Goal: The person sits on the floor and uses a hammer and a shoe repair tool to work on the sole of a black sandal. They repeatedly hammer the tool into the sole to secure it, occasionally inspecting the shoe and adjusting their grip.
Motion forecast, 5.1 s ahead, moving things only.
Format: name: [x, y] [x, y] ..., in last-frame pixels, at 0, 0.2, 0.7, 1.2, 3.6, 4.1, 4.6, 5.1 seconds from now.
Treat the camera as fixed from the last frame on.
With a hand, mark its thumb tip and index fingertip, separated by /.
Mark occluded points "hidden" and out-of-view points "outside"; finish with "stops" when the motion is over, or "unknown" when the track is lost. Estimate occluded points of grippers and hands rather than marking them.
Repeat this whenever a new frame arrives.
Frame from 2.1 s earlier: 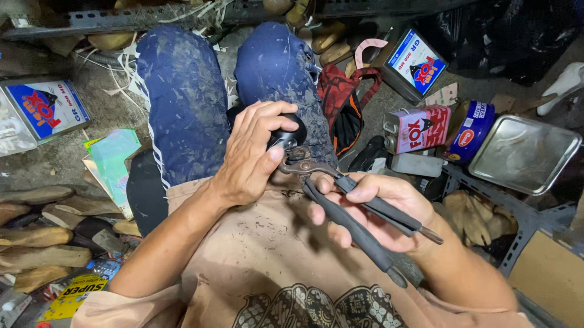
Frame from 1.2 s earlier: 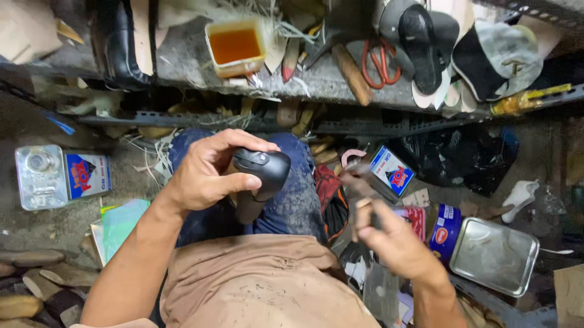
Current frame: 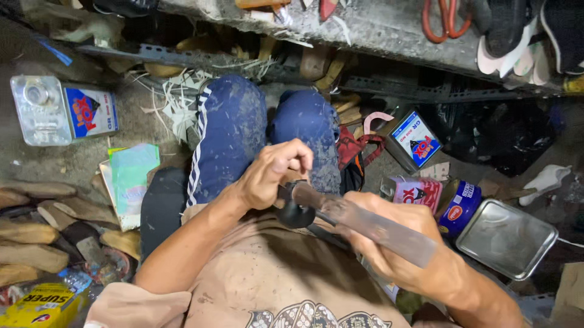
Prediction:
black shoe on wooden last: [294, 202] [292, 206] [279, 211] [297, 213] [233, 124] [203, 114] [272, 169] [296, 196]
wooden-handled cobbler's hammer: [365, 232] [347, 235] [362, 173] [413, 235] [424, 24] stops
left hand: [281, 165]/[308, 172] [272, 167]/[307, 169] [279, 185]/[292, 163] [286, 181]/[309, 160] [164, 83]/[231, 78] [147, 84]/[200, 63] [156, 159]/[240, 148] [279, 239]/[303, 193]
right hand: [358, 228]/[346, 208] [340, 233]/[327, 207] [346, 182]/[339, 181] [385, 234]/[373, 237] [341, 146]/[343, 136] [318, 201]/[315, 190] [328, 159]/[323, 127] [342, 137]/[330, 108]

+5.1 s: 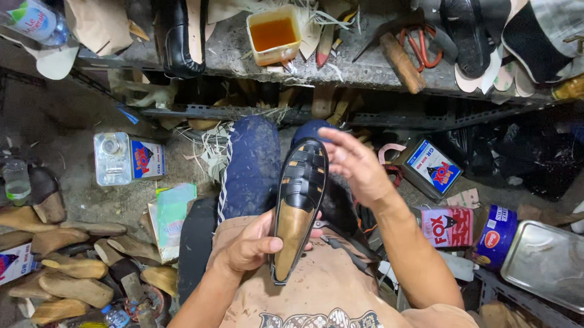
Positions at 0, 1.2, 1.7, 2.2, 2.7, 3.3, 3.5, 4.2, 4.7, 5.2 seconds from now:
black shoe on wooden last: [297, 208] [278, 174] [283, 175] [287, 178] [289, 176] [307, 174] [309, 172] [322, 173] [300, 187] [286, 184]
wooden-handled cobbler's hammer: [396, 53] [392, 157] [353, 192] [358, 187] [385, 179] [432, 188] [434, 169] [418, 161] [413, 238] [379, 193]
left hand: [281, 245]/[307, 208] [331, 176]/[312, 159] [313, 175]/[317, 159] [338, 178]/[319, 157] [340, 176]/[317, 165] [354, 182]/[345, 164] [357, 179]/[341, 166] [351, 182]/[343, 164] [324, 202]/[323, 177] [306, 200]/[306, 176]
right hand: [335, 153]/[324, 131] [374, 164]/[370, 143] [349, 190]/[349, 184] [350, 181]/[341, 173] [377, 177]/[376, 171] [396, 187]/[390, 168] [404, 169]/[404, 153] [400, 165]/[402, 192] [375, 226]/[375, 220] [353, 201]/[348, 186]

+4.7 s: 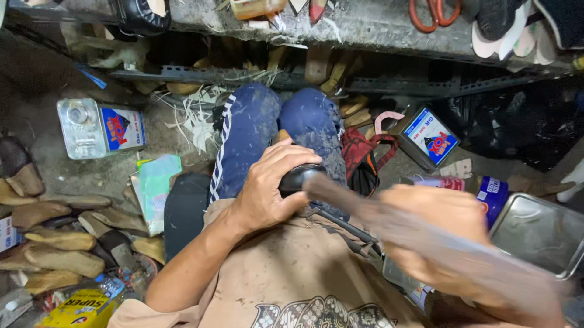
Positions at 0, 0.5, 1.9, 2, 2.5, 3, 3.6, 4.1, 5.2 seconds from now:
black shoe on wooden last: [292, 173] [276, 170] [297, 159] [285, 158] [189, 145] [187, 158] [196, 154] [201, 154] [231, 157]
black-handled pincers: [339, 228] [339, 228] hidden hidden [366, 193] [289, 205] [293, 193] [310, 198] [328, 220]
wooden-handled cobbler's hammer: [420, 241] [385, 190] [413, 16] stops
left hand: [318, 190]/[318, 161] [298, 188]/[299, 160] [219, 101]/[273, 69] [204, 103]/[259, 72] [73, 116]/[133, 55] [111, 159]/[140, 89] [127, 144]/[151, 85] [134, 142]/[158, 78] [164, 94]/[222, 93]
right hand: [375, 220]/[375, 212] [352, 191]/[347, 173] [334, 173]/[296, 183] [333, 182]/[312, 184] [360, 197]/[344, 182] [278, 218]/[261, 207] [273, 205]/[268, 196] [286, 209]/[270, 204] [403, 106]/[401, 104]

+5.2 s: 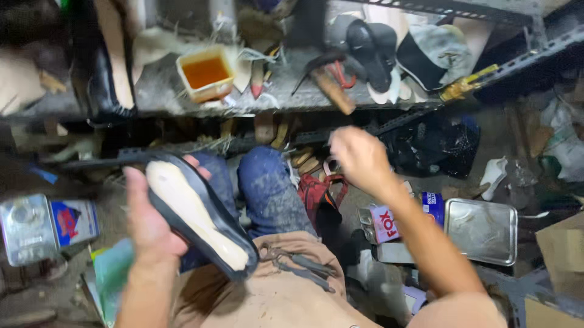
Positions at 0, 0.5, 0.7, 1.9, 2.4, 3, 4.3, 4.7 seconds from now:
black shoe on wooden last: [199, 215] [240, 227] [248, 226] [238, 184] stops
wooden-handled cobbler's hammer: [328, 84] [319, 71] [293, 75] [291, 94] stops
red-handled scissors: [343, 71] [343, 71] [343, 71] [327, 214] [333, 214] [330, 214] [338, 210] [305, 243]
left hand: [131, 170]/[183, 161] [220, 199]/[240, 192] [230, 212]/[242, 198] [209, 172]/[215, 159] [212, 172]/[219, 161] [211, 174]/[217, 161] [212, 175]/[219, 162] [208, 176]/[220, 167]
right hand: [332, 145]/[331, 145] [313, 88]/[316, 69] [292, 82]/[288, 79] [290, 221]/[275, 211] [288, 220]/[273, 210] [286, 221]/[272, 212] [290, 219]/[274, 214] [285, 220]/[277, 208]

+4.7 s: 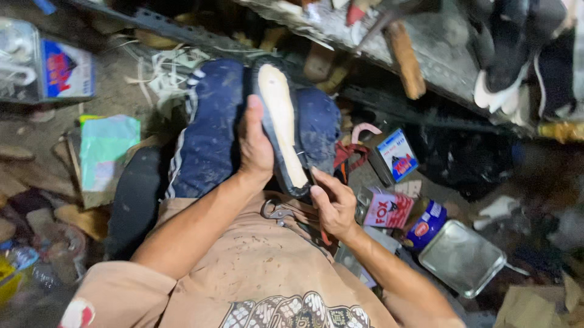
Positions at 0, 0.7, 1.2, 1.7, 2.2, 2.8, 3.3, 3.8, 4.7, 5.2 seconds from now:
black shoe on wooden last: [281, 128] [284, 148] [286, 146] [270, 157] [270, 162] [287, 212] [294, 204] [264, 175] [274, 162] [267, 164]
black-handled pincers: [299, 219] [299, 219] [299, 219] [299, 219] [300, 220] [356, 226] [349, 257] [447, 100] [324, 229] [324, 229]
wooden-handled cobbler's hammer: [400, 46] [400, 46] [400, 46] [400, 46] [400, 46] [400, 46] [400, 46] [400, 46] [427, 142] [386, 197]
red-handled scissors: [321, 214] [455, 84] [465, 59] stops
left hand: [250, 101]/[267, 94] [258, 105]/[299, 109] [261, 99]/[302, 114] [244, 112]/[283, 118] [245, 137]/[269, 112] [280, 221]/[304, 148] [297, 228]/[313, 167] [250, 149]/[281, 123] [333, 166]/[315, 144] [335, 174]/[316, 147]
right hand: [314, 186]/[311, 170] [446, 33]/[455, 5] [305, 177]/[306, 169] [443, 44]/[445, 45] [291, 231]/[305, 215] [348, 252]/[353, 246] [354, 280]/[350, 267] [421, 139]/[416, 119] [395, 144]/[398, 114] [352, 190]/[351, 179]

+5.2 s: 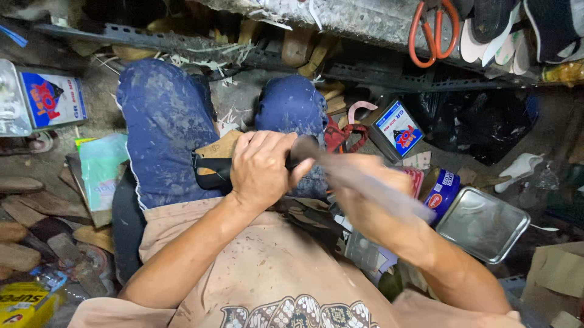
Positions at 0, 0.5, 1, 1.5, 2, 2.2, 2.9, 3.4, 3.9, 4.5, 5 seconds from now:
black shoe on wooden last: [246, 162] [254, 158] [277, 164] [274, 166] [286, 166] [285, 165] [264, 168] [261, 157] [261, 154] [258, 152] [393, 178]
wooden-handled cobbler's hammer: [365, 182] [385, 157] [425, 196] [393, 174] [404, 160] [396, 160] [397, 178] [394, 161] [387, 147] outside [447, 20]
left hand: [317, 164]/[295, 139] [313, 161]/[298, 142] [324, 182]/[312, 155] [319, 179]/[311, 160] [313, 175]/[307, 153] [312, 174]/[306, 153] [278, 190]/[244, 133] [262, 174]/[242, 146] [260, 173]/[241, 145] [221, 197]/[200, 160] [282, 227]/[272, 179]
right hand: [330, 179]/[329, 168] [354, 157]/[357, 177] [392, 185]/[392, 188] [355, 171]/[329, 155] [369, 159]/[369, 203] [367, 156]/[368, 193] [376, 164]/[374, 184] [364, 147]/[357, 163] [350, 122]/[351, 121] [393, 23]/outside [397, 177]/[387, 144]

